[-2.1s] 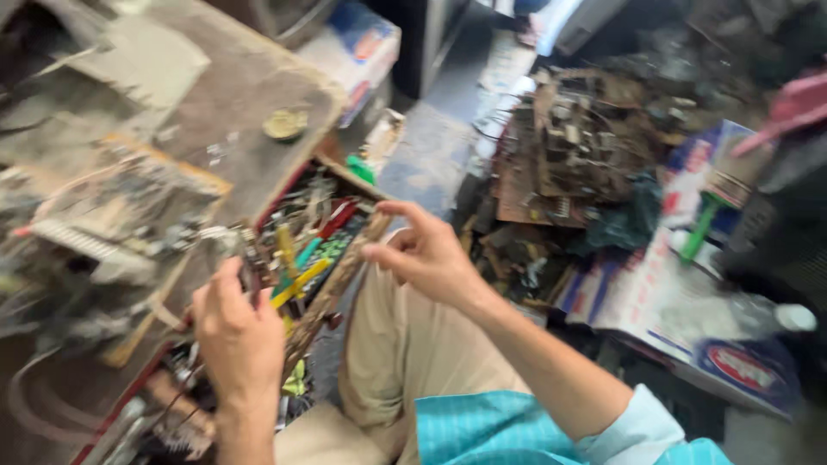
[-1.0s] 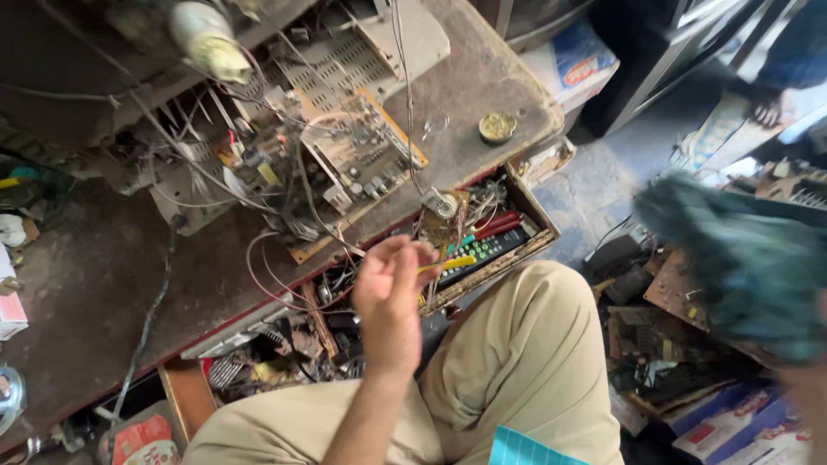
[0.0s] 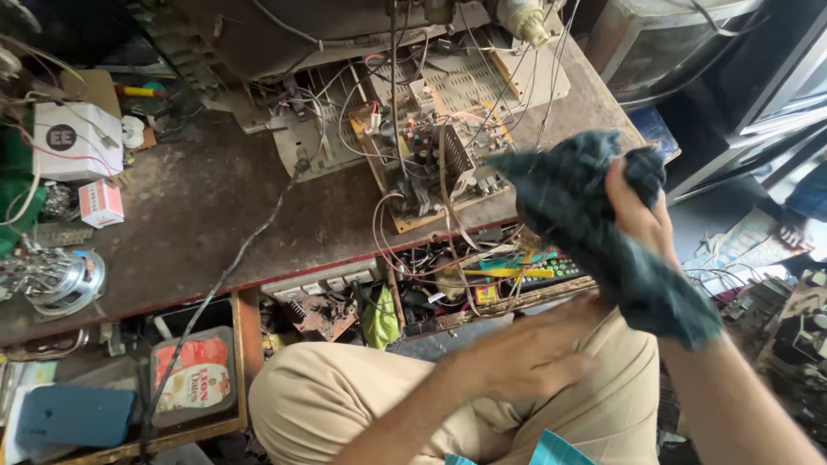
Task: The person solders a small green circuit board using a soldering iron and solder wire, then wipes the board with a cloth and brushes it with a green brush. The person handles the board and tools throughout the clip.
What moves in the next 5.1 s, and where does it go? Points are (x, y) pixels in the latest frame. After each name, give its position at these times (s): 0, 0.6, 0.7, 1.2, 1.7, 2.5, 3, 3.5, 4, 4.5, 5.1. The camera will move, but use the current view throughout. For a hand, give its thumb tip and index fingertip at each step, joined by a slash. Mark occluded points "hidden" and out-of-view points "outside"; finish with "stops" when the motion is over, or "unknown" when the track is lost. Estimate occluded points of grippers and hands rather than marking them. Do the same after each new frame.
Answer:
dark blue-green plaid cloth: (601, 226) (535, 332) (623, 392) outside hidden (489, 134) (512, 1) (753, 245) hidden hidden hidden
left hand: (592, 352)/(601, 294) (492, 208)/(532, 185) (542, 266)/(563, 212) (475, 293)/(529, 246) (444, 415)/(507, 349) (247, 430)/(282, 408) (489, 30)/(487, 25) (488, 33)/(506, 63) (510, 12)/(551, 27) (534, 37)/(556, 58) (561, 48)/outside
right hand: (580, 185)/(558, 191) (562, 370)/(534, 297) (608, 332)/(570, 265) (552, 418)/(518, 280) outside/(482, 364) (497, 56)/outside (517, 2)/(554, 3) (791, 229)/(821, 200) (825, 338)/outside (750, 292)/(777, 275) (581, 210)/(571, 205)

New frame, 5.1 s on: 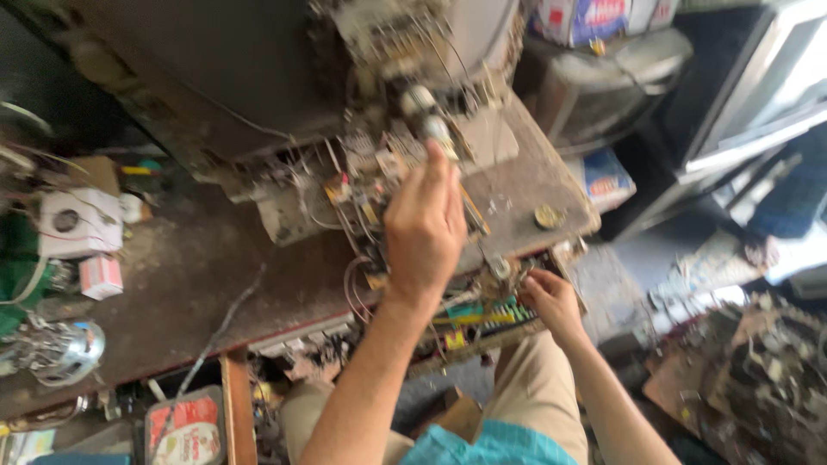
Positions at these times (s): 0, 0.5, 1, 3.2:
small green circuit board: (501, 276) (497, 276) (492, 227) (471, 194)
left hand: (463, 171)/(436, 130) (465, 287)/(449, 260) (462, 268)/(461, 242) unknown
right hand: (523, 267)/(517, 260) (518, 255)/(511, 260) (533, 205)/(528, 216) (401, 215)/(478, 130)

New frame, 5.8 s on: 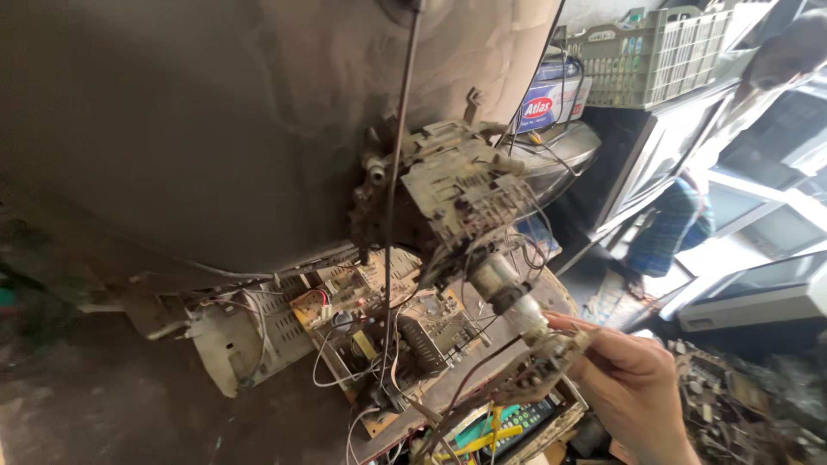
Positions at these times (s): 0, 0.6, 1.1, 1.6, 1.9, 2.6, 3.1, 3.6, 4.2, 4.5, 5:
small green circuit board: (543, 366) (560, 367) (559, 362) (544, 358) stops
large tan circuit board: (394, 338) (394, 338) (394, 338) (394, 338) (394, 338) (394, 338) (405, 335) (407, 348) (422, 453) (384, 442) (393, 435)
right hand: (563, 356)/(553, 325) (577, 350)/(577, 318) (575, 352)/(574, 321) (584, 355)/(585, 325) (557, 380)/(548, 362) (549, 355)/(536, 344) (485, 324)/(474, 304) (489, 352)/(485, 307) outside outside outside

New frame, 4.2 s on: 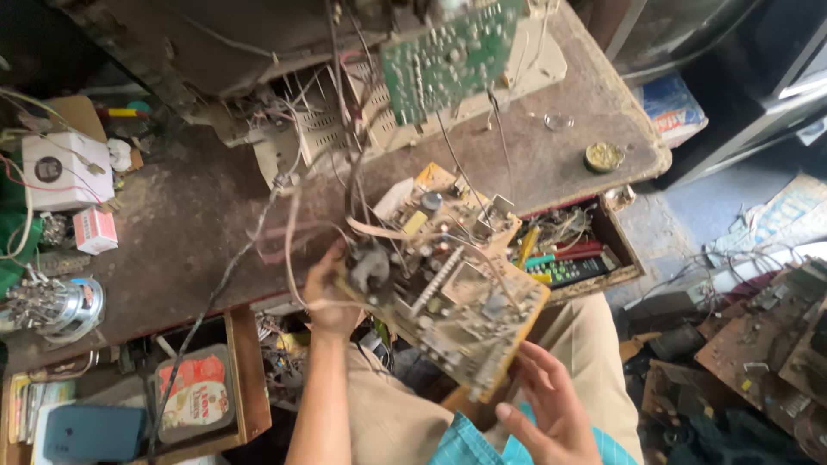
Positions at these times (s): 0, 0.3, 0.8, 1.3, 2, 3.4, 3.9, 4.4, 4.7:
large tan circuit board: (442, 282) (405, 262) (414, 257) (429, 257) (416, 256) (436, 240) (426, 253) stops
green-handled brush: hidden hidden hidden hidden hidden hidden (726, 300) (592, 294) (620, 296)
beige ribbon cable: (394, 236) (394, 236) (394, 236) (394, 236) (403, 237) (475, 244) (430, 259) (391, 272) (403, 269)
left hand: (329, 253)/(353, 233) (291, 231)/(332, 220) (301, 202)/(338, 188) (288, 201)/(329, 181) (301, 204)/(338, 186) (339, 163)/(345, 157) (552, 329)/(486, 271) (395, 341)/(378, 352) (398, 343)/(387, 337)
right hand: (503, 407)/(523, 345) (468, 403)/(468, 346) (482, 377)/(476, 337) (543, 367)/(538, 351) (456, 289)/(462, 282) unknown

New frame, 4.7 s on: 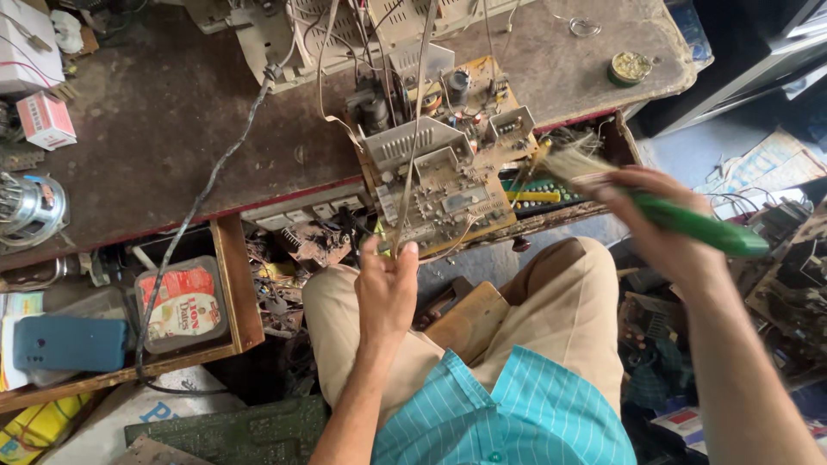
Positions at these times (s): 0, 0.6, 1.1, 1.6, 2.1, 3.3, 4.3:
large tan circuit board: (442, 158) (448, 139) stops
green-handled brush: (642, 203) (666, 75) (673, 235) (557, 361) (699, 209) (524, 164) (576, 126)
beige ribbon cable: (408, 181) (426, 163) (428, 170) (441, 156) (391, 141) (384, 180) (393, 177)
left hand: (410, 248)/(395, 244) (432, 228)/(433, 232) (442, 239)/(414, 208) (531, 247)/(520, 210) (431, 168)/(433, 171) (452, 251)/(446, 245) (411, 248)/(405, 245)
right hand: (606, 198)/(612, 175) (575, 70)/(583, 62) (628, 221)/(641, 192) (517, 353)/(515, 313) (654, 188)/(679, 175) (483, 159)/(489, 142) (506, 125)/(520, 110)

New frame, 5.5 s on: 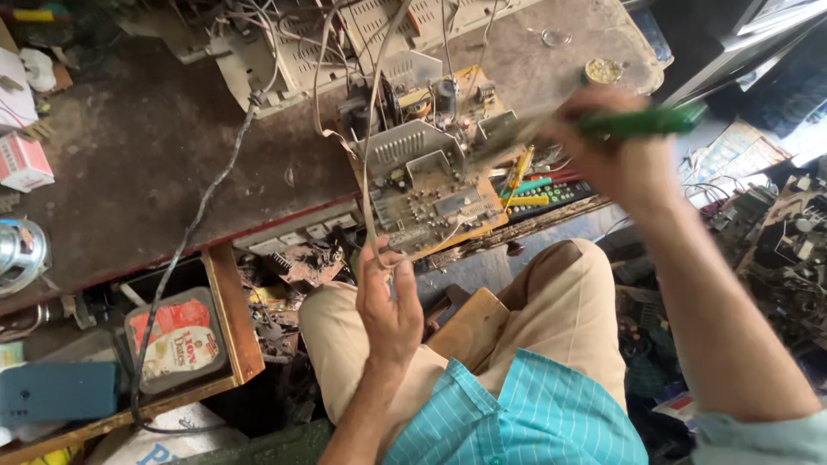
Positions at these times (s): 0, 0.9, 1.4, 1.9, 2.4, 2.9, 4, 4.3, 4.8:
large tan circuit board: (429, 165) (412, 189) (419, 185) (439, 186) (441, 177) (438, 180) (466, 157) (486, 157) (499, 142)
green-handled brush: (588, 127) (519, 68) (573, 59) (670, 161) (641, 218) (569, 257) (635, 306) (778, 224) (679, 206)
beige ribbon cable: (366, 187) (357, 195) (347, 191) (375, 194) (391, 191) (397, 201) (405, 148) stops
left hand: (405, 265)/(399, 255) (358, 280)/(352, 276) (358, 280)/(353, 273) (410, 292)/(402, 283) (418, 280)/(417, 274) (426, 285)/(423, 278) (449, 267)/(451, 266) (499, 257)/(499, 256) (548, 247)/(547, 251)
right hand: (544, 136)/(550, 134) (510, 77)/(519, 67) (551, 54)/(559, 61) (610, 158)/(634, 142) (588, 204)/(607, 189) (558, 242)/(571, 224) (583, 295)/(588, 270) (751, 198)/(748, 185) (618, 230)/(635, 211)

